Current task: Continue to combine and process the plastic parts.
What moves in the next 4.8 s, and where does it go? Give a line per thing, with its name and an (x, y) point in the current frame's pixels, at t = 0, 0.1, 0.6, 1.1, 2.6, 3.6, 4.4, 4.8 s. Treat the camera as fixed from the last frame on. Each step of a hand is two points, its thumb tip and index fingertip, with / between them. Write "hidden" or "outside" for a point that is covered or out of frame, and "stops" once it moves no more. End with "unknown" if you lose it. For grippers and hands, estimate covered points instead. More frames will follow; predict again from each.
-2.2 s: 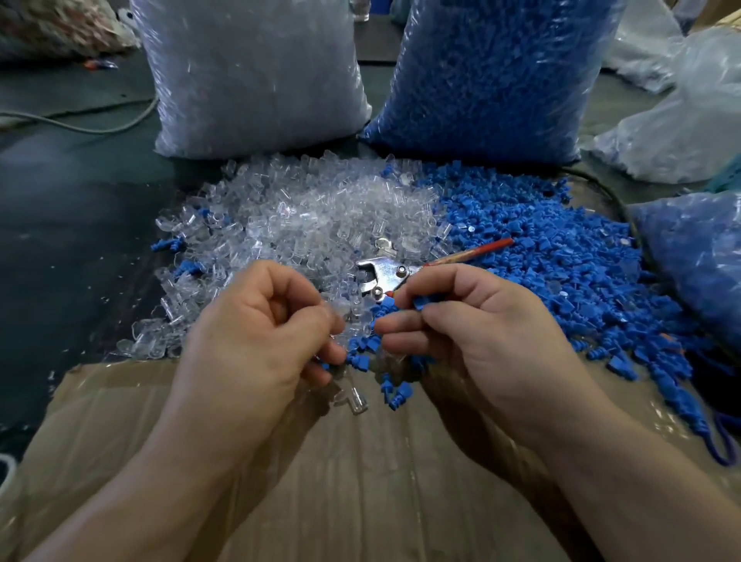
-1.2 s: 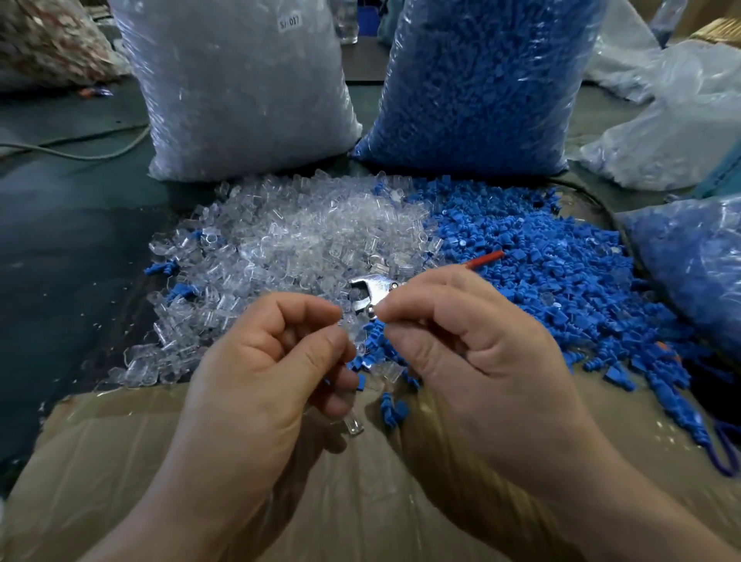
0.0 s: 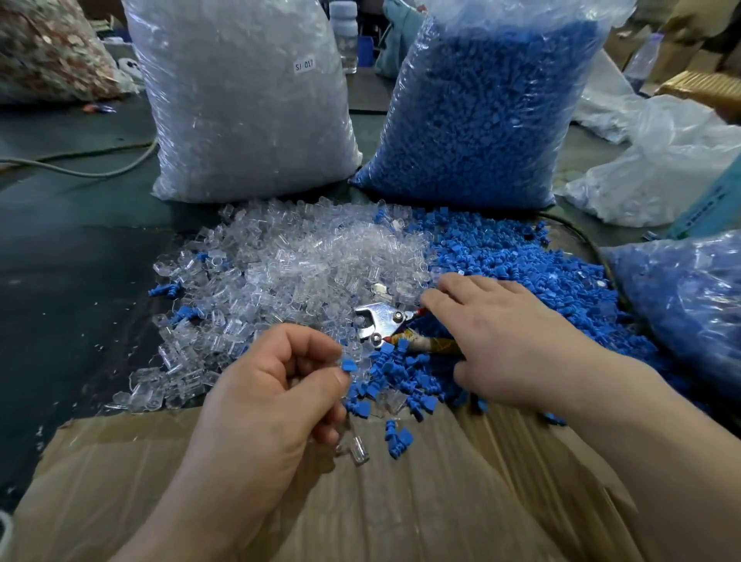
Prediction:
pliers with red and yellow handles: (415, 327) (413, 326) (427, 316) (451, 281) (398, 361) (430, 321) stops
small blue and clear plastic connector: (347, 365) (347, 365) (347, 367) (346, 363) (325, 343) (357, 370) (330, 519) (335, 530)
left hand: (343, 378)/(343, 359) (342, 375)/(342, 359) (345, 379)/(349, 361) (340, 373)/(343, 357) (324, 360)/(320, 342) (352, 353)/(357, 381) (353, 533)/(378, 480) outside/(384, 477)
right hand: (446, 362)/(414, 283) (445, 356)/(412, 290) (456, 331)/(434, 283) (460, 318)/(456, 291) (414, 402)/(408, 349) (390, 376)/(380, 371) (465, 559)/(509, 462) (377, 462)/(415, 417)

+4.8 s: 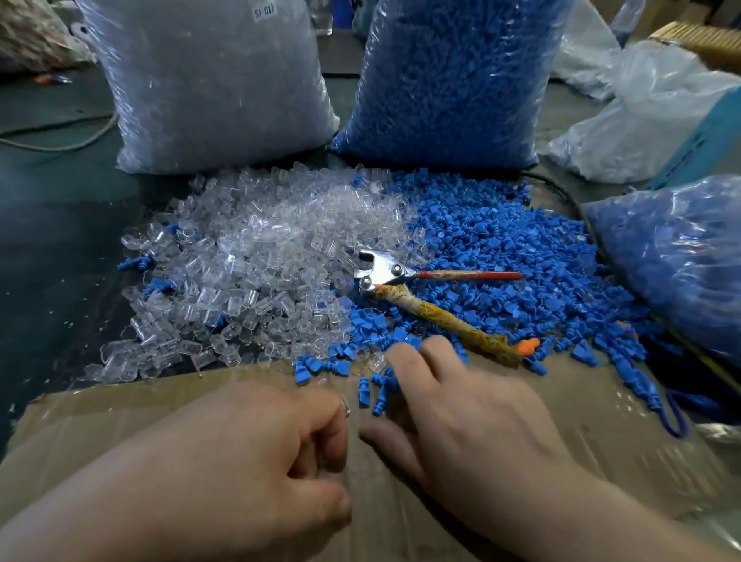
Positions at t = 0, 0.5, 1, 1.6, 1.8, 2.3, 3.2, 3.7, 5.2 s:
pliers with red and yellow handles: (419, 290) (419, 290) (419, 290) (419, 290) (419, 290) (419, 290) (419, 290) (409, 285) (373, 319)
small blue and clear plastic connector: hidden hidden (327, 315) (326, 314) (330, 317) (338, 331) (334, 327) (319, 324) (304, 302)
left hand: (368, 512)/(366, 428) (349, 372)/(315, 364) (326, 332)/(322, 298) (331, 339)/(327, 302) (334, 337)/(330, 308) (350, 357)/(343, 317) (346, 348)/(341, 311) (325, 345)/(330, 313) (298, 329)/(300, 308)
right hand: (359, 415)/(398, 373) (346, 350)/(355, 335) (373, 293)/(383, 293) (363, 311)/(357, 315) (348, 321)/(338, 319) (342, 335)/(335, 328) (344, 330)/(329, 318) (415, 320)/(424, 246) (412, 357)/(383, 290)

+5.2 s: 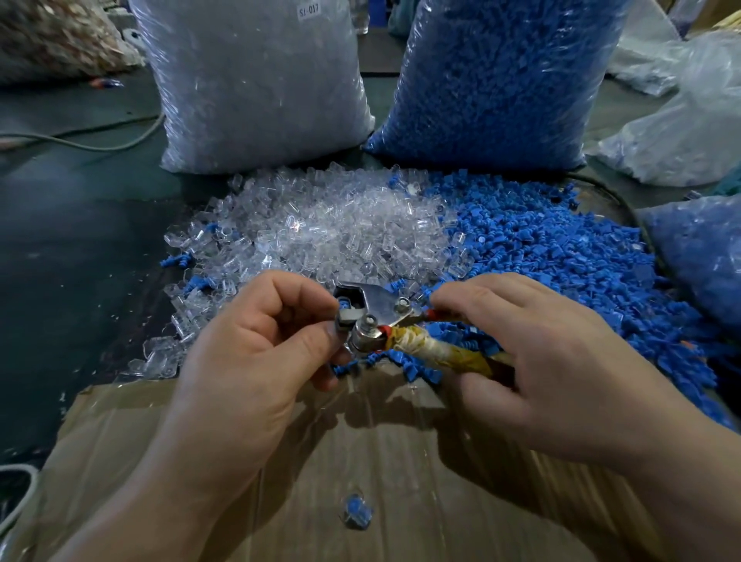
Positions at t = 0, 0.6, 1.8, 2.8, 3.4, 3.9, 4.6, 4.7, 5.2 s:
pliers with red and yellow handles: (415, 331) (420, 328) (454, 299) stops
small blue and clear plastic connector: (344, 311) (344, 317) (369, 339) (370, 460) stops
small blue and clear plastic connector: hidden hidden hidden hidden hidden (348, 348) (438, 329) (452, 308) (430, 313)
left hand: (335, 337)/(339, 316) (344, 336)/(339, 314) (371, 306)/(356, 372) (362, 393)/(328, 363) (341, 359)/(330, 331) (350, 365)/(339, 346) (333, 326)/(335, 349) (343, 336)/(345, 356) (364, 362)/(362, 344)
right hand: (455, 374)/(423, 299) (450, 367)/(434, 302) (381, 341)/(392, 353) (348, 377)/(372, 332) (383, 354)/(391, 354) (399, 352)/(369, 345) (434, 346)/(399, 315) (458, 318)/(411, 293) (429, 322)/(409, 311)

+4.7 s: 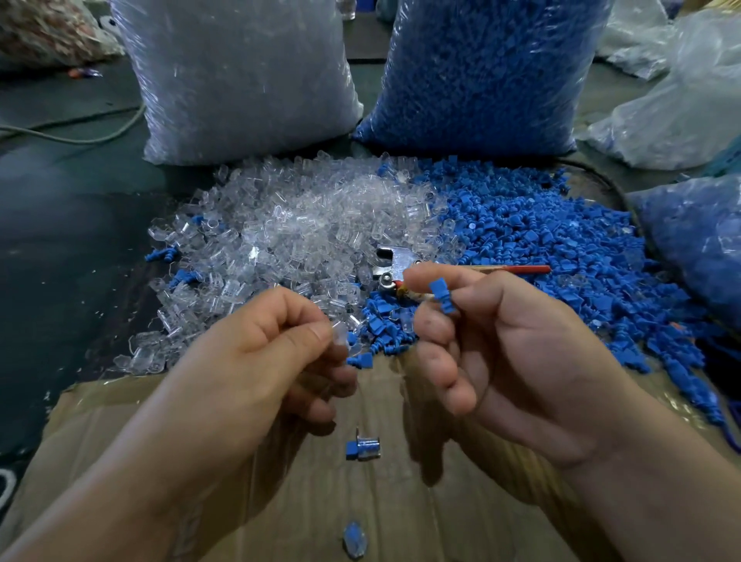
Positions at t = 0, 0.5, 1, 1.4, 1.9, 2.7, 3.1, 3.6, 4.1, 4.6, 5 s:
pliers with red and yellow handles: (417, 267) (417, 267) (417, 267) (417, 267) (430, 283) (426, 272) (403, 319) (400, 321) (409, 321) (433, 286) (440, 283)
small blue and clear plastic connector: (441, 294) (419, 299) (364, 333) (359, 333) (352, 333) (328, 315) (328, 311) (334, 306) (333, 311) (351, 340) (370, 339)
left hand: (331, 326)/(334, 346) (352, 351)/(351, 333) (363, 344)/(363, 331) (380, 351)/(363, 339) (344, 345)/(352, 328) (320, 330)/(326, 320) (321, 320)/(324, 307) (330, 326)/(338, 314) (343, 319)/(329, 310) (339, 341)/(350, 330) (360, 335)/(370, 332)
right hand: (447, 304)/(399, 280) (418, 309)/(398, 298) (376, 341)/(368, 328) (371, 333)/(361, 329) (435, 320)/(441, 243) (442, 308)/(436, 279) (443, 362)/(417, 294) (430, 367)/(414, 304) (420, 366)/(416, 317) (422, 305)/(436, 256) (380, 331)/(401, 348)

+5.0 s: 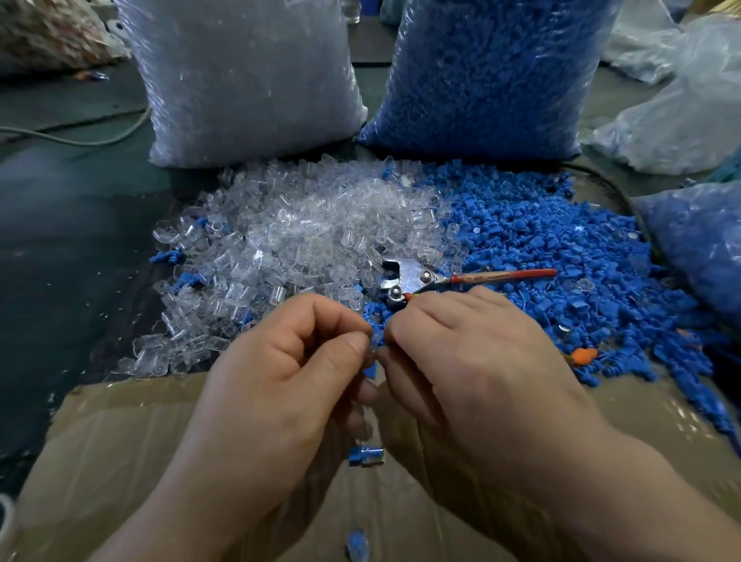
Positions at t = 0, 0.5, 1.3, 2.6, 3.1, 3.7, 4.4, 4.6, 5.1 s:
small blue and clear plastic connector: (375, 344) (386, 381) (340, 491) stops
small blue and clear plastic connector: hidden hidden hidden (411, 329) (397, 343) (368, 334) (421, 314) (438, 307) (367, 331)
left hand: (366, 340)/(375, 337) (381, 396)/(385, 371) (382, 381)/(369, 303) (386, 337)/(393, 298) (394, 368)/(406, 300) (377, 353)/(369, 315) (337, 293)/(330, 318) (335, 309)/(336, 315) (360, 338)/(366, 332)
right hand: (385, 336)/(405, 353) (396, 391)/(415, 425) (364, 354)/(387, 330) (398, 350)/(350, 326) (389, 370)/(339, 330) (367, 342)/(359, 330) (416, 283)/(425, 299) (431, 293)/(444, 303) (377, 338)/(369, 329)

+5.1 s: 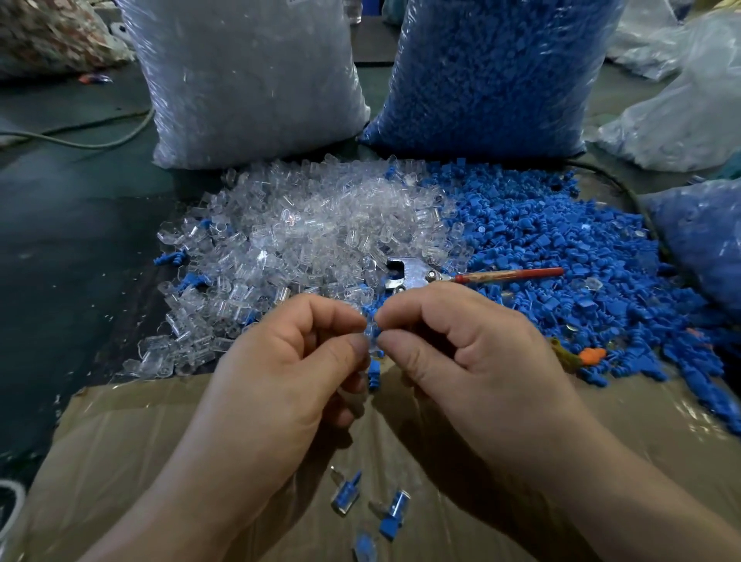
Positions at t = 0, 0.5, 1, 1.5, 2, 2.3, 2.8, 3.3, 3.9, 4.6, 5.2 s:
pliers with red and yellow handles: (440, 278) (440, 278) (440, 278) (439, 294) (427, 291) (412, 314) (419, 324) (432, 292) (441, 293) stops
small blue and clear plastic connector: (372, 331) (369, 341) (356, 335) (357, 332) (338, 309) (338, 308) (347, 317) (354, 338) (384, 341) (348, 433) (352, 440)
left hand: (364, 338)/(371, 332) (381, 346)/(377, 330) (358, 344)/(355, 318) (355, 340)/(356, 317) (339, 320)/(338, 304) (334, 330)/(337, 300) (352, 339)/(355, 309) (348, 343)/(356, 324) (384, 341)/(385, 326) (345, 424)/(352, 395) (353, 390)/(318, 326)
right hand: (382, 338)/(374, 330) (383, 343)/(363, 334) (423, 323)/(414, 246) (450, 329)/(454, 262) (441, 330)/(445, 308) (433, 351)/(427, 299) (420, 366)/(422, 319) (427, 320)/(451, 274) (389, 341)/(409, 354) (387, 370)/(429, 387) (342, 375)/(365, 356)

